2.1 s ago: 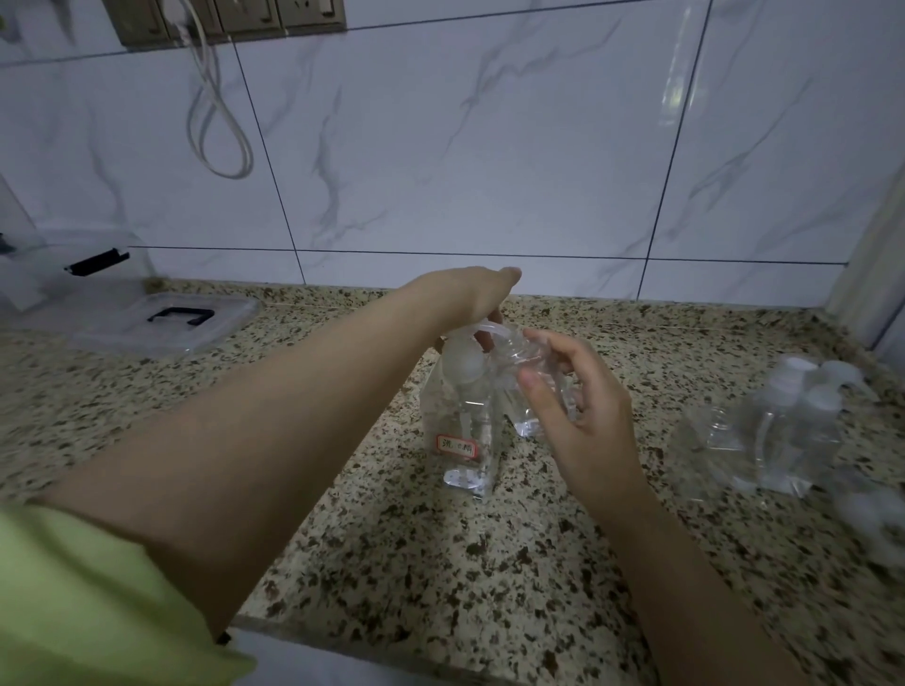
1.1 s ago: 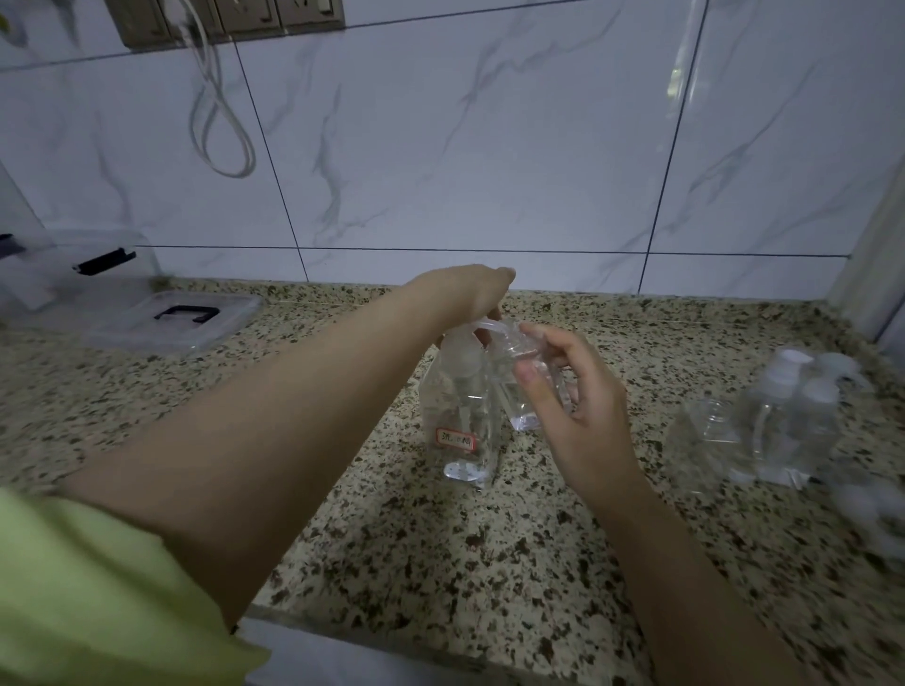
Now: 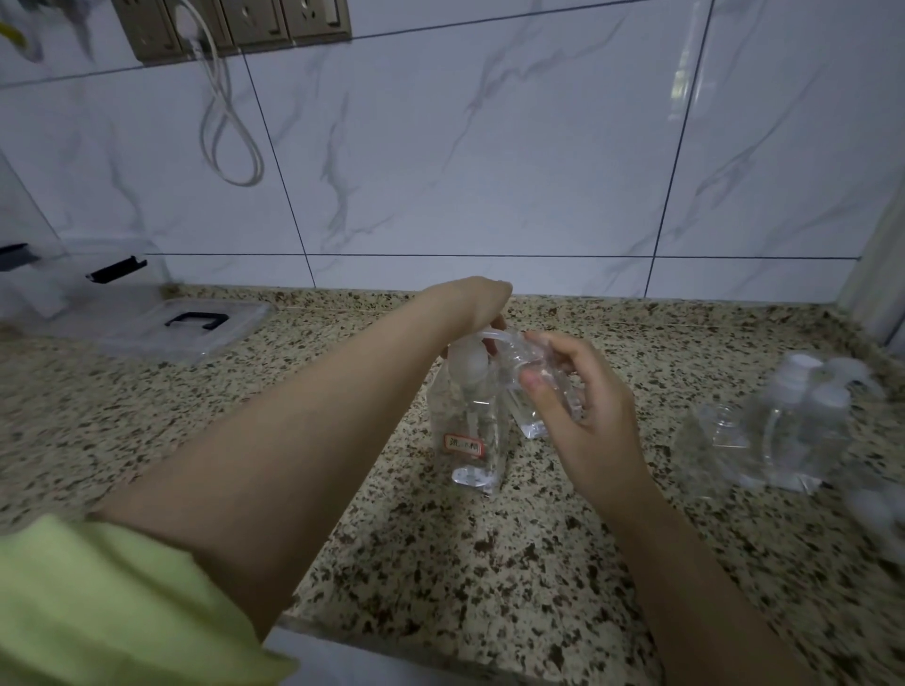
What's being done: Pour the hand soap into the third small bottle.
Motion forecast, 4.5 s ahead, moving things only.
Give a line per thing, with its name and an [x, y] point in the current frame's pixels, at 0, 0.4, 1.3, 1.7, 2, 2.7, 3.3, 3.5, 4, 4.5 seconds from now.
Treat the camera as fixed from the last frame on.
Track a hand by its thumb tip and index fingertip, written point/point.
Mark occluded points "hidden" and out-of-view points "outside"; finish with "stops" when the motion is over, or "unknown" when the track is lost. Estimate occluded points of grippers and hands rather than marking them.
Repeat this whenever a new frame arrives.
left hand: [503, 290]/[502, 337] [505, 279]/[502, 328] [507, 277]/[503, 332] [509, 275]/[500, 324] [514, 270]/[506, 325] [509, 271]/[502, 323] [512, 271]/[506, 324] [516, 270]/[506, 324] [507, 270]/[504, 323] [505, 270]/[502, 321]

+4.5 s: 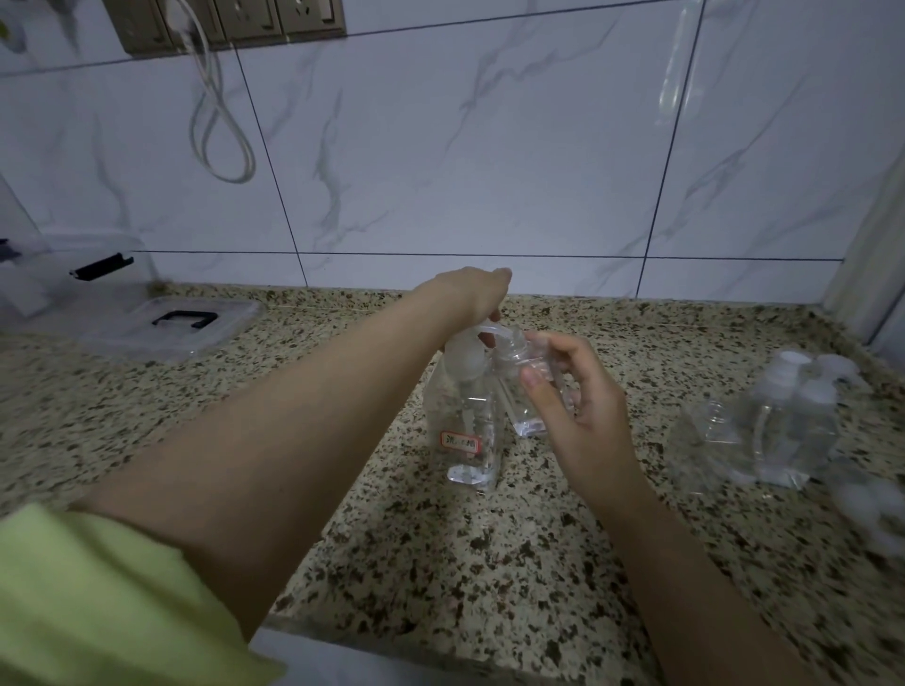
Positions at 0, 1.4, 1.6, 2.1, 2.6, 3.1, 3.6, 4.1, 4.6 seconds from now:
left hand: [501, 268]/[496, 319] [509, 266]/[497, 319] [510, 268]/[499, 321] [510, 268]/[494, 314] [508, 266]/[493, 310] [511, 269]/[492, 306] [504, 264]/[481, 291] stops

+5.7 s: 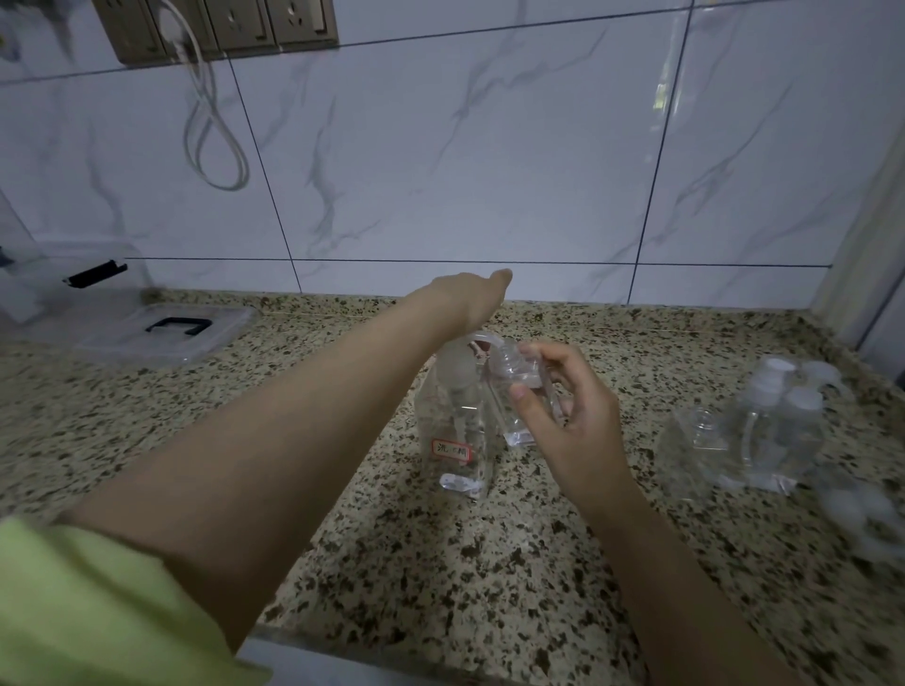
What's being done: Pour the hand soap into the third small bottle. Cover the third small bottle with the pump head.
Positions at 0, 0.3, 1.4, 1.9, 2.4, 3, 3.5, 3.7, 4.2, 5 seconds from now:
small clear plastic bottle: [522, 395] [522, 394] [525, 393] [523, 395] [523, 393] [520, 399] [522, 398] [523, 398] [530, 388] [573, 378]
left hand: [502, 269]/[481, 302] [494, 273]/[476, 306] [498, 264]/[481, 302] [494, 273]/[478, 307] [497, 266]/[480, 304] [500, 273]/[479, 308] [500, 268]/[483, 305] [502, 268]/[484, 307] [491, 238]/[482, 279] [528, 212]/[497, 273]
right hand: [513, 385]/[518, 354] [511, 384]/[517, 353] [516, 384]/[521, 351] [518, 381]/[521, 352] [518, 381]/[519, 347] [516, 384]/[515, 348] [520, 382]/[518, 344] [518, 382]/[519, 344] [526, 372]/[532, 340] [577, 364]/[591, 325]

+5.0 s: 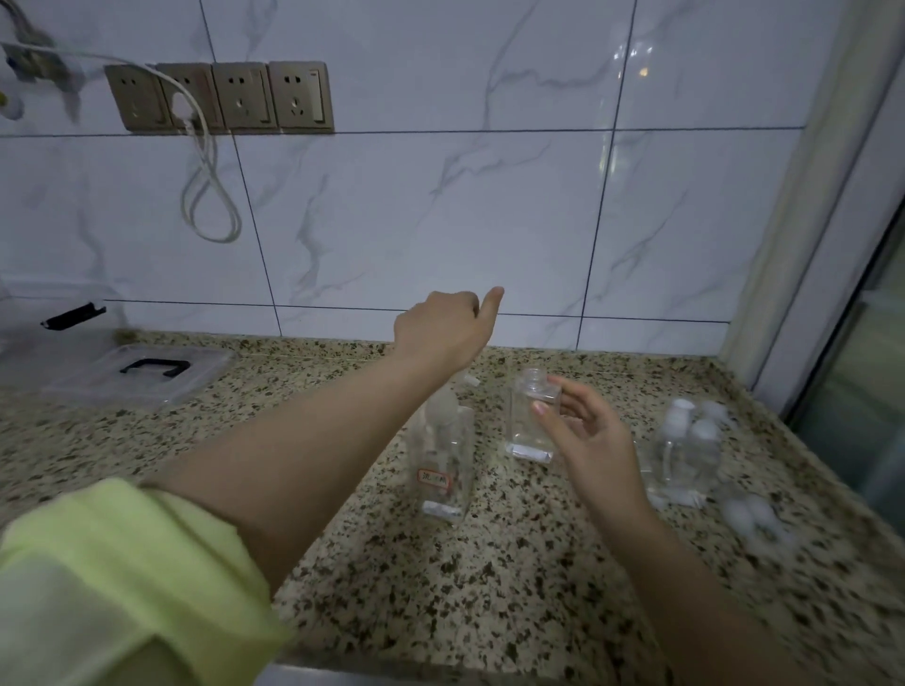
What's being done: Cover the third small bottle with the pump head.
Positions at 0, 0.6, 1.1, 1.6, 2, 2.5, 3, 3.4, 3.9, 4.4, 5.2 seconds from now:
small clear plastic bottle: [533, 417] [579, 482] [612, 511] [627, 522] stops
white pump head with tube: [741, 519] [741, 519] [741, 519] [741, 519] [737, 508] [760, 503] [757, 490] [746, 469] [738, 443] [692, 438] [639, 481]
left hand: [496, 286]/[471, 330] [570, 402]/[584, 384] [610, 546]/[581, 465] [660, 563]/[610, 491] [662, 557]/[616, 504] [660, 559]/[622, 506] [661, 559]/[624, 509] [659, 559]/[622, 504] [652, 557]/[626, 510] [654, 555]/[627, 508] [651, 555]/[624, 498]
right hand: [536, 406]/[546, 376] [584, 481]/[598, 446] [609, 516]/[634, 483] [707, 506]/[711, 491] [726, 513]/[742, 502] [752, 508]/[769, 492] [737, 498]/[777, 461] [731, 477]/[773, 436] [722, 451]/[771, 410] [675, 457]/[715, 404] [630, 500]/[660, 421]

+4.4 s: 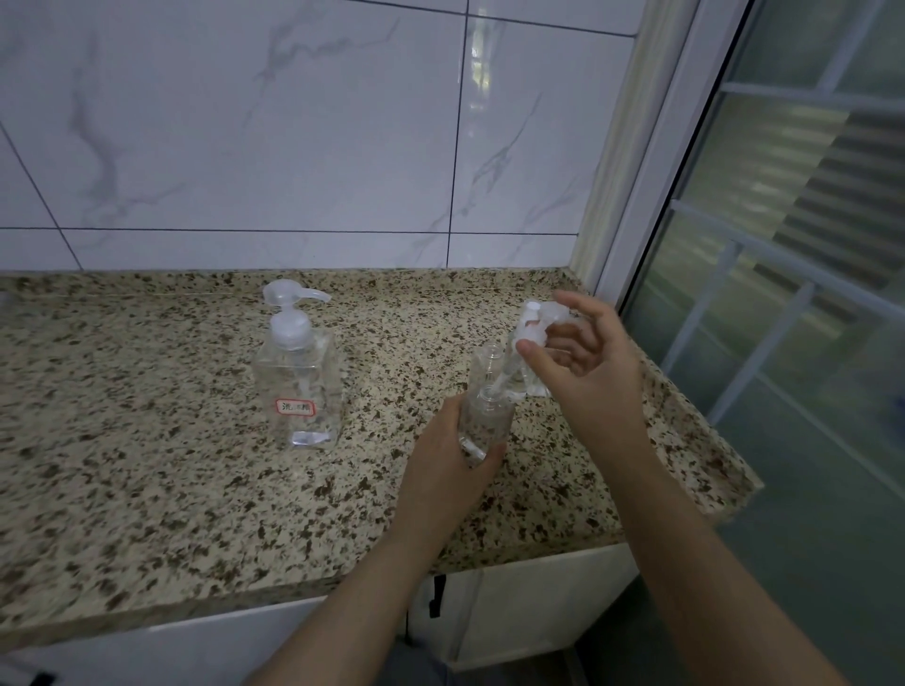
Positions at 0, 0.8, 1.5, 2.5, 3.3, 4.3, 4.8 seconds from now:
white pump head with tube: [534, 332] [492, 378] [491, 382] stops
left hand: [508, 439]/[486, 403] [506, 440]/[483, 395] [506, 440]/[486, 397] [509, 439]/[485, 391] [507, 440]/[485, 399] [503, 441]/[483, 406] [503, 440]/[483, 379]
right hand: [521, 351]/[553, 299] [486, 395]/[511, 321] [537, 406]/[547, 339] [516, 408]/[527, 354] [478, 401]/[485, 374] [471, 399]/[497, 384] [488, 404]/[498, 372]

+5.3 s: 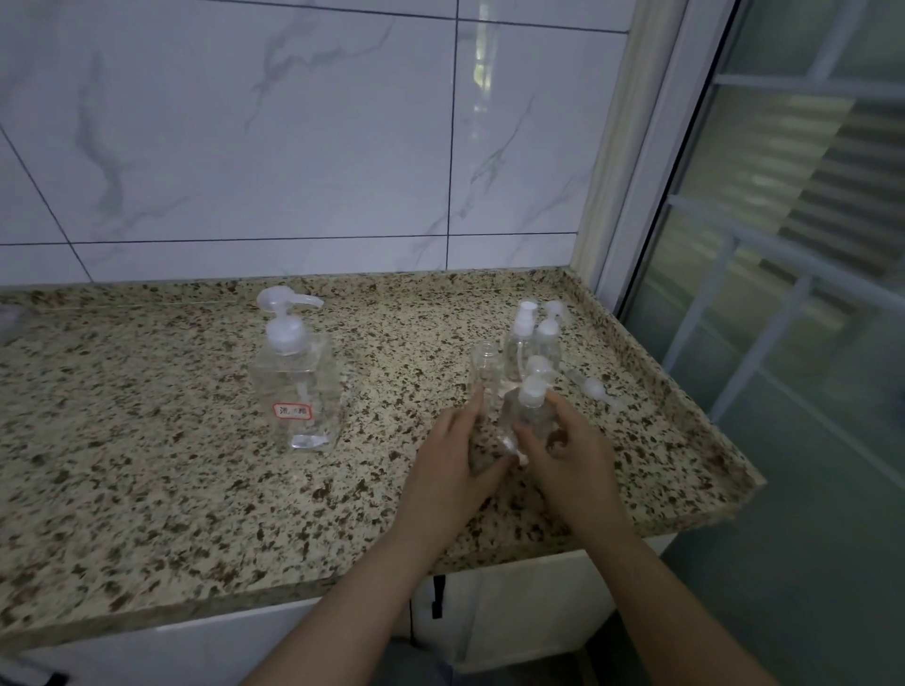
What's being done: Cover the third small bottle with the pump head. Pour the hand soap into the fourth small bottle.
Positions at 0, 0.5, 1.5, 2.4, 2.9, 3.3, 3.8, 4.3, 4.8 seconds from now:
small clear plastic bottle: [526, 421] [591, 383] [571, 361] stops
white pump head with tube: [534, 383] [600, 345] [576, 323] stops
small clear plastic bottle: [485, 373] [485, 373] [485, 373] [473, 394] [472, 404] [469, 411] [417, 407] [373, 388] [367, 358]
left hand: [516, 453]/[480, 379] [499, 437]/[477, 387] [486, 430]/[474, 391] [472, 426]/[452, 385] [464, 412]/[451, 383] [454, 418]/[448, 380] [281, 390]/[262, 355] [331, 400]/[269, 326] [292, 297]/[283, 264]
right hand: [513, 421]/[519, 396] [573, 383]/[594, 358] [550, 389]/[563, 371] [468, 368]/[467, 342] [463, 405]/[478, 350] [469, 426]/[472, 404] [421, 426]/[428, 409] [371, 398]/[381, 374] [366, 359]/[372, 328]

